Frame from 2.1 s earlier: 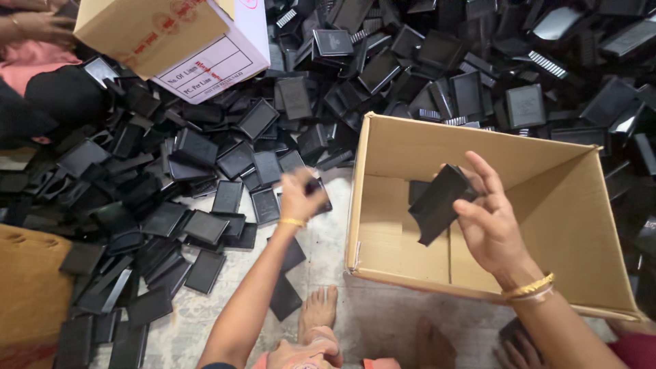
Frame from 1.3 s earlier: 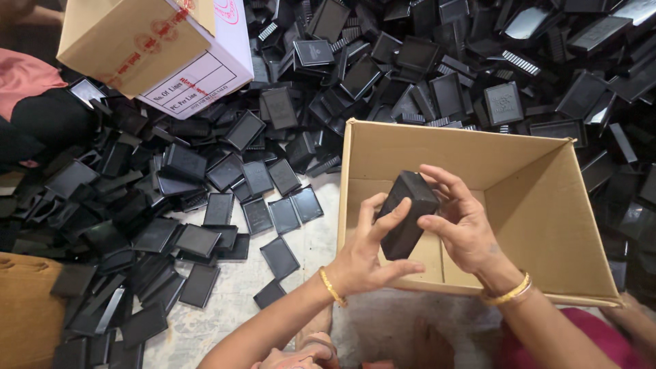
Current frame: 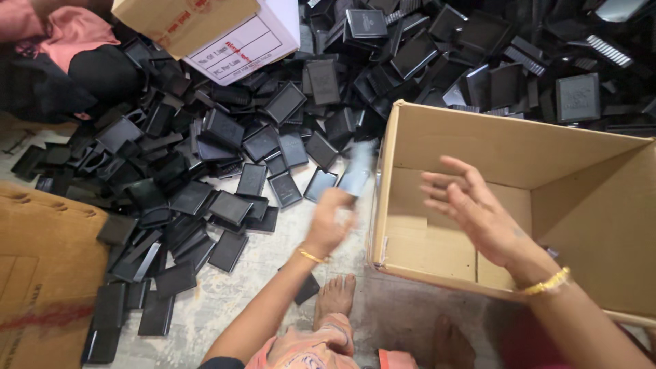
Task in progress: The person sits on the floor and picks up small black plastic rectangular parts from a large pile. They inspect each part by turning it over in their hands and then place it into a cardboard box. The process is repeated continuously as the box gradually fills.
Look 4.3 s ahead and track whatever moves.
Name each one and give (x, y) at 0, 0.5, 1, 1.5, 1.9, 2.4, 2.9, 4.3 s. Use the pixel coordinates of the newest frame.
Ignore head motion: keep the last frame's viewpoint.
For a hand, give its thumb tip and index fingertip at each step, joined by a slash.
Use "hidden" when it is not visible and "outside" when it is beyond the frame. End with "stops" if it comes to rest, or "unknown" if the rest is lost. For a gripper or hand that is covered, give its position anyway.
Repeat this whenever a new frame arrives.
black plastic case half: (356, 172) (474, 194) (444, 203) (479, 193) (479, 202) (481, 204) (479, 202) (453, 225)
black plastic case half: (285, 190) (290, 195) (423, 198) (452, 200) (456, 204) (476, 194) (477, 193) (441, 225)
left hand: (355, 214)/(350, 200) (295, 205)/(295, 193) (431, 171)/(426, 140) (456, 226)/(456, 180) (452, 245)/(464, 196) (442, 226)/(438, 184) (439, 221)/(436, 179) (448, 250)/(440, 193)
right hand: (452, 187)/(438, 162) (498, 169)/(480, 146) (461, 192)/(448, 155) (474, 212)/(489, 160) (466, 226)/(496, 164) (495, 202)/(502, 177) (498, 219)/(508, 196) (455, 237)/(463, 175)

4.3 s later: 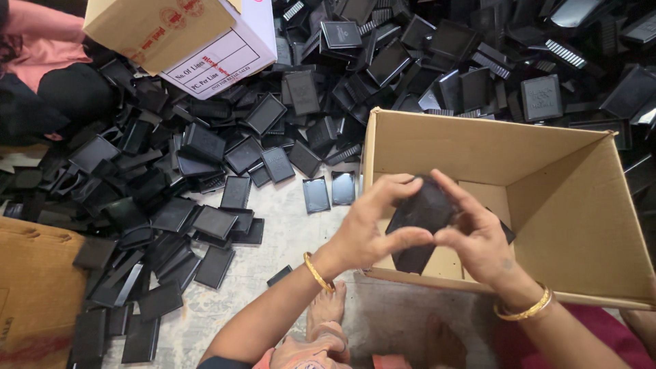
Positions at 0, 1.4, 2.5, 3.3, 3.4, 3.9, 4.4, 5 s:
black plastic case half: (317, 195) (444, 194) (427, 209) (437, 212) (448, 189) hidden hidden hidden
black plastic case half: (235, 192) hidden (413, 216) (434, 202) (449, 177) hidden hidden hidden
black plastic case half: (214, 222) (214, 222) (214, 222) (214, 222) (214, 222) (222, 225) (403, 204) (442, 220)
black plastic case half: hidden hidden (254, 227) (254, 227) (254, 227) (254, 227) (254, 227) (325, 212)
left hand: (425, 247)/(414, 191) (418, 232)/(425, 217) (401, 254)/(405, 205) (396, 233)/(394, 207) (369, 217)/(368, 190) (266, 222)/(268, 210) (366, 230)/(366, 201) (299, 208)/(305, 190)
right hand: (432, 234)/(436, 173) (468, 170)/(446, 139) (436, 227)/(442, 161) (462, 203)/(460, 180) (478, 189)/(482, 167) (445, 210)/(446, 181) (428, 227)/(451, 167) (457, 209)/(433, 170)

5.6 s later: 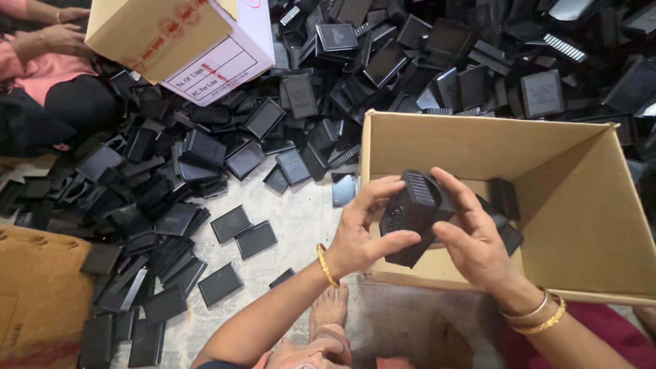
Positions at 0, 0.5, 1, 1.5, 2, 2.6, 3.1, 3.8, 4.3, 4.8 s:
black plastic case half: (406, 215) (425, 202) hidden hidden hidden hidden hidden hidden hidden hidden
black plastic case half: (293, 166) (293, 166) (292, 164) (285, 192) (481, 197) (481, 205) (446, 211) (442, 214) (460, 204) hidden
black plastic case half: (344, 190) (344, 190) (344, 190) (344, 190) (328, 199) (307, 212) (429, 207) (425, 217) (457, 194) hidden
left hand: (412, 240)/(402, 185) (401, 235)/(399, 201) (312, 199)/(305, 161) (311, 200)/(305, 191) (370, 185)/(380, 171) (301, 207)/(300, 201) (434, 203)/(422, 175) (438, 256)/(424, 208) (432, 235)/(428, 192) (302, 159)/(293, 143)
right hand: (437, 229)/(436, 173) (448, 214)/(449, 179) (487, 218)/(446, 206) (475, 256)/(448, 200) (548, 177)/(495, 145) (535, 175)/(489, 150) (481, 201)/(453, 173) (471, 247)/(459, 179) (500, 192)/(446, 179) (472, 195)/(511, 148)

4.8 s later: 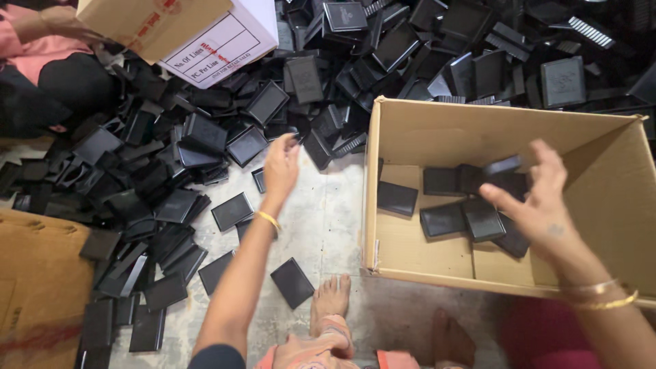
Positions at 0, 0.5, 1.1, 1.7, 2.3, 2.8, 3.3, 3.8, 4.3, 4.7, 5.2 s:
black plastic case half: (261, 179) (348, 131) (472, 197) (461, 199) (481, 172) hidden hidden hidden hidden hidden hidden
black plastic case half: (246, 230) (246, 230) (281, 209) (455, 189) (482, 160) hidden hidden hidden hidden hidden hidden
black plastic case half: (232, 211) (232, 211) (232, 211) (232, 211) (232, 211) (280, 149) (493, 186) (528, 221) (466, 202) (468, 217) (459, 228)
black plastic case half: hidden hidden hidden hidden hidden hidden hidden (322, 201) (388, 202) (449, 219) (441, 231)
left hand: (306, 147)/(296, 131) (345, 169)/(348, 160) (290, 222)/(291, 198) (437, 225)/(441, 185) (336, 177)/(334, 146) (301, 154)/(275, 133) (344, 159)/(348, 129) (326, 222)/(320, 205) (376, 240)/(407, 196) (454, 257)/(437, 214) (451, 269)/(447, 210)
right hand: (483, 189)/(527, 141) (442, 210)/(468, 155) (482, 202)/(495, 157) (478, 224)/(500, 154) (496, 189)/(526, 154) (444, 211)/(455, 159) (486, 207)/(562, 154) (585, 198)/(536, 163) (451, 242)/(470, 166) (462, 259)/(483, 172) (455, 252)/(481, 181)

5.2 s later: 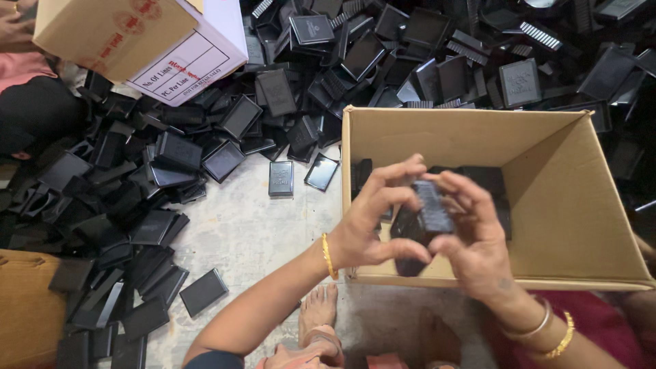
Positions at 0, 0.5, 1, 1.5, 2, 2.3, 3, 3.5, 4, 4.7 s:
black plastic case half: (428, 220) (444, 179) hidden hidden hidden hidden hidden hidden hidden hidden
black plastic case half: (415, 225) (447, 166) hidden hidden hidden hidden hidden hidden hidden hidden
black plastic case half: (322, 172) (322, 172) (321, 197) (471, 175) (465, 188) (421, 193) (441, 199) (442, 157) hidden hidden
black plastic case half: (281, 178) (281, 178) (281, 178) (281, 178) (293, 188) (395, 195) (439, 188) (440, 147) hidden hidden
black plastic case half: (266, 297) (266, 297) (266, 297) (266, 297) (266, 297) (266, 297) (266, 297) (266, 297) (278, 269) (452, 213)
left hand: (428, 263)/(418, 205) (372, 183)/(373, 158) (329, 212)/(318, 202) (371, 171)/(354, 146) (309, 192)/(292, 171) (386, 226)/(387, 178) (415, 222)/(408, 181) (359, 201)/(350, 163) (290, 289)/(288, 252) (326, 144)/(318, 104)
right hand: (430, 245)/(449, 174) (471, 184)/(479, 154) (461, 208)/(464, 178) (474, 190)/(504, 130) (479, 185)/(474, 149) (436, 213)/(443, 155) (465, 186)/(466, 161) (457, 188)/(501, 138) (439, 205)/(439, 177) (503, 181)/(472, 163)

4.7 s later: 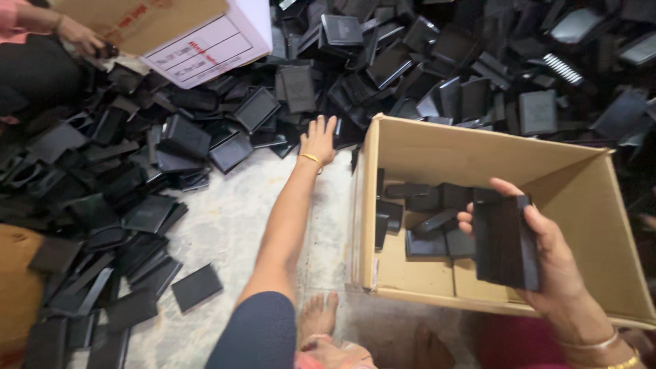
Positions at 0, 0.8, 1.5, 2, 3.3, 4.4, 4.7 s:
black plastic case half: (504, 242) (511, 256) (525, 249) (549, 254) hidden hidden hidden
black plastic case half: hidden (320, 222) (378, 171) (453, 242) hidden hidden hidden
black plastic case half: hidden (310, 160) (310, 160) (310, 160) (309, 148) (474, 218) (483, 232)
left hand: (337, 146)/(334, 106) (330, 243)/(312, 204) (361, 214)/(354, 169) (427, 277)/(450, 238) (328, 140)/(324, 129) (280, 111)/(264, 81) (216, 175)/(207, 139)
right hand: (529, 209)/(493, 186) (501, 247)/(485, 207) (472, 247)/(482, 188) (479, 275)/(516, 186) (491, 224)/(553, 173) (474, 222)/(491, 171) (490, 231)/(492, 189)

